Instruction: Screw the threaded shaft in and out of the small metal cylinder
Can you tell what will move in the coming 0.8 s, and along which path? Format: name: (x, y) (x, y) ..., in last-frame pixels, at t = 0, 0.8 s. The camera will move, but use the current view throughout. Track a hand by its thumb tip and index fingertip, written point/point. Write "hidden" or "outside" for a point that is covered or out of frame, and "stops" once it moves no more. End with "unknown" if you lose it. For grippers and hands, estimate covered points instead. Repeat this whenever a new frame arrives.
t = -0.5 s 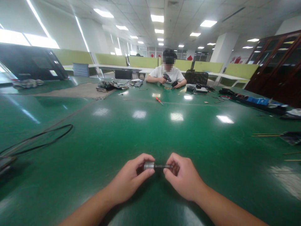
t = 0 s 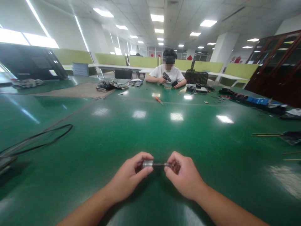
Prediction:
left hand: (151, 168)/(153, 162) (148, 160)/(148, 157)

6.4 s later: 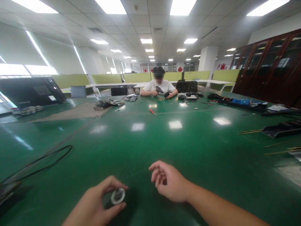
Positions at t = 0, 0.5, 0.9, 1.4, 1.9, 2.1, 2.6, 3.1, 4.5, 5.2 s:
small silver metal cylinder: (118, 196) (145, 177) (147, 179) stops
dark threaded shaft: hidden (156, 175) (159, 179) stops
left hand: (126, 203)/(124, 194) (151, 181)/(149, 176) (153, 183)/(149, 180) (152, 183)/(151, 181) (153, 183)/(152, 181) (153, 183)/(152, 181) (153, 184)/(152, 181) (153, 183)/(152, 179) stops
right hand: (158, 191)/(150, 173) (162, 186)/(155, 168) (159, 186)/(155, 178) (158, 186)/(156, 183) (157, 186)/(157, 184) (158, 186)/(157, 184) (158, 187)/(158, 185) (158, 186)/(158, 185) (157, 186)/(158, 184) (157, 184)/(158, 183)

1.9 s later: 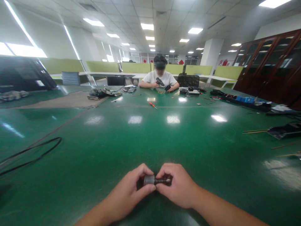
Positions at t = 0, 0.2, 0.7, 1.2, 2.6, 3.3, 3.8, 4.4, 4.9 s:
left hand: (154, 185)/(153, 182) (154, 185)/(153, 182) (154, 186)/(153, 182) (154, 185)/(153, 180) (153, 184)/(152, 180) (153, 183)/(152, 179) (153, 182)/(150, 178) stops

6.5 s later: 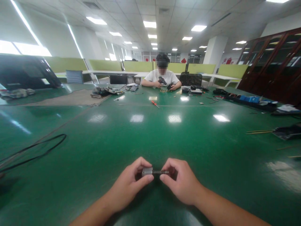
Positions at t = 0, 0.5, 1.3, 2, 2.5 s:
small silver metal cylinder: (147, 171) (147, 169) (146, 169) (144, 167) (143, 166)
left hand: (152, 175)/(150, 171) (152, 173)/(149, 170) (151, 171)/(149, 168) (148, 167)/(147, 166) (146, 165)/(146, 165)

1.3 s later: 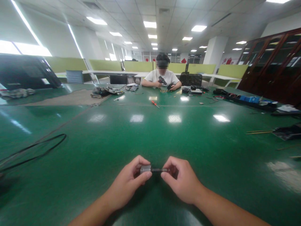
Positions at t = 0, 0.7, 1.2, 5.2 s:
left hand: (151, 172)/(149, 168) (148, 167)/(147, 166) (147, 165)/(147, 165) unknown
right hand: (164, 174)/(167, 175) (164, 174)/(167, 176) (165, 174)/(167, 174) outside/(141, 220)

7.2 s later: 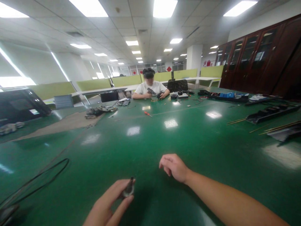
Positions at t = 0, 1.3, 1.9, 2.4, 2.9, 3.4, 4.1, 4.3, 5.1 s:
small silver metal cylinder: (128, 191) (153, 177) (154, 180) stops
dark threaded shaft: (131, 182) (163, 174) (165, 177) stops
left hand: (130, 197)/(131, 184) (157, 182)/(158, 175) (158, 185)/(159, 178) (158, 185)/(158, 180) stops
right hand: (160, 160)/(161, 168) (164, 190)/(160, 173) (164, 189)/(159, 179) (164, 184)/(161, 182) (165, 185)/(163, 182) (165, 186)/(164, 183) (164, 185)/(165, 183) stops

